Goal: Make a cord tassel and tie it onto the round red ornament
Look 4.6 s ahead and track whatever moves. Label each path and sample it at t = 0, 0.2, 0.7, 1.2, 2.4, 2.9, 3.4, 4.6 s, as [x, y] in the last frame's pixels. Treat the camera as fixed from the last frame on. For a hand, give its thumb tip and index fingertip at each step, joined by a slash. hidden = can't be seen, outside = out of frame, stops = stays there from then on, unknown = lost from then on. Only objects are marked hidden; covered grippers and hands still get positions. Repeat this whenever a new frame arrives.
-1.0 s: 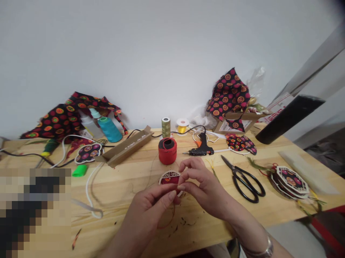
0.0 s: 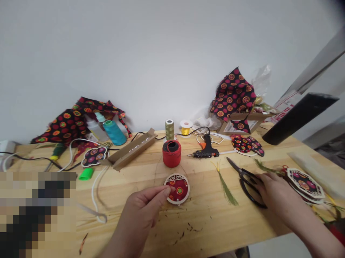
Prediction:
black scissors: [247, 179] [246, 179] [252, 179] [218, 221] [211, 222] [211, 224] hidden [255, 186]
red cord bundle: [171, 186] [169, 184] [168, 183] [169, 185] [171, 193] [168, 188] [163, 180] [159, 182]
left hand: [171, 187]/[174, 191] [168, 184]/[170, 186] [168, 183]/[169, 183] [169, 183]/[172, 185] [173, 192]/[178, 204] [169, 189]/[172, 197] [162, 183]/[163, 184] [156, 183]/[160, 184]
right hand: [256, 179]/[254, 179] [259, 181]/[257, 177] [261, 189]/[256, 183] [214, 240]/[203, 236] [204, 237]/[196, 240] [204, 244]/[200, 245] unknown

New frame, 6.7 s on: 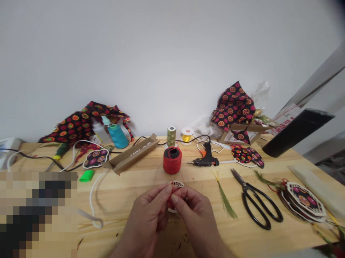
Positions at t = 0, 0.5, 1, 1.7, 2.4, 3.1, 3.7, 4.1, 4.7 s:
red cord bundle: [173, 187] [177, 191] [188, 188] [178, 197] [198, 170] [203, 217] [203, 202] [202, 195] [191, 210]
left hand: [171, 185]/[175, 191] [181, 194]/[184, 196] [174, 194]/[181, 195] [181, 203]/[185, 189] [173, 138]/[180, 137] unknown
right hand: [171, 196]/[172, 205] [176, 191]/[177, 195] [195, 174]/[197, 184] [183, 185]/[187, 199] [221, 178]/[230, 193] [232, 198]/[244, 218] [205, 193]/[213, 209] [214, 179]/[221, 192] [202, 208]/[202, 223]

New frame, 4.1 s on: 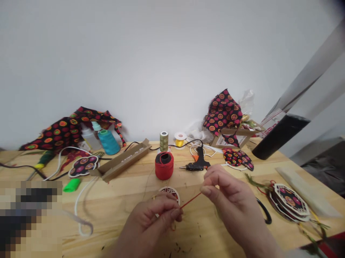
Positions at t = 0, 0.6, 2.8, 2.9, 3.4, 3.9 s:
black scissors: [263, 208] [263, 208] [263, 208] [263, 208] [263, 208] [243, 199]
red cord bundle: [190, 201] [179, 217] [149, 253] [159, 252] [167, 247] [167, 245]
left hand: [179, 208]/[185, 223] [182, 220]/[189, 234] [164, 205]/[163, 215] [167, 208]/[166, 223] [175, 216]/[176, 227] [169, 210]/[170, 220]
right hand: [201, 184]/[208, 196] [190, 214]/[189, 229] unknown

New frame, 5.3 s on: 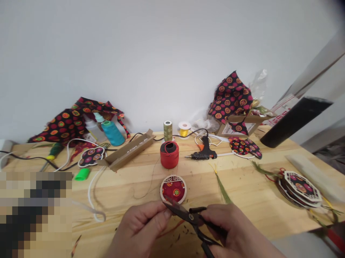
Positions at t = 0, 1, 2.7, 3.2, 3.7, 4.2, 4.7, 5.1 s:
black scissors: [198, 221] [206, 223] hidden [257, 188] stops
red cord bundle: [171, 228] [168, 226] [159, 227] [157, 228] [155, 229] [183, 193] [185, 195] [184, 198]
left hand: [176, 211]/[183, 211] [172, 199]/[178, 200] [168, 192]/[171, 192] unknown
right hand: [203, 248]/[205, 246] [211, 248]/[213, 248] [189, 120]/[189, 126] unknown

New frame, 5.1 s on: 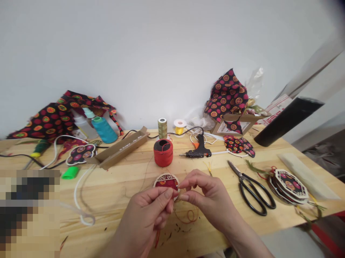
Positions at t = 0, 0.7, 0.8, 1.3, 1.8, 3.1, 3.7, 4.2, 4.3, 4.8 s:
red cord bundle: [176, 197] [176, 198] [176, 198] [178, 197] [177, 199] [179, 204] [180, 199] [180, 198] [180, 199] [187, 195]
left hand: [176, 189]/[175, 205] [178, 192]/[183, 205] [178, 192]/[181, 210] [179, 194]/[178, 213] [179, 193]/[179, 214] [183, 201]/[179, 226] [182, 200]/[186, 221] [182, 199]/[183, 218] [182, 200]/[183, 222] [180, 202]/[183, 215]
right hand: [179, 195]/[179, 191] [179, 195]/[178, 205] [179, 193]/[179, 203] [183, 186]/[182, 193] [179, 198]/[181, 199] [180, 204]/[181, 202] [180, 191]/[185, 199] [182, 195]/[178, 192] [180, 203]/[180, 196] [195, 180]/[198, 186]

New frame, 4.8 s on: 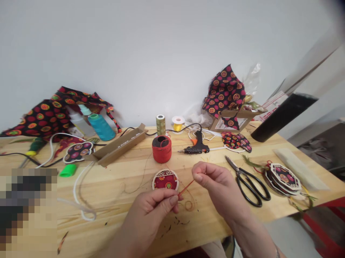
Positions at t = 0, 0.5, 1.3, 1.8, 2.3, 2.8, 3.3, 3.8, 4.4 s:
black scissors: [246, 180] [246, 180] [246, 180] [246, 180] [246, 180] [246, 180] [246, 180] [243, 178] [196, 210]
red cord bundle: [185, 188] [196, 172] [171, 221] [155, 214] [143, 229] [169, 197] [153, 228] stops
left hand: [179, 196]/[182, 207] [162, 186]/[169, 172] [176, 195]/[176, 205] [164, 182]/[165, 187] [162, 185]/[163, 192] [173, 197]/[173, 209] [168, 194]/[169, 205] [167, 192]/[169, 201] [165, 192]/[167, 205]
right hand: [193, 174]/[196, 179] [219, 149]/[221, 153] [174, 225]/[180, 235] unknown

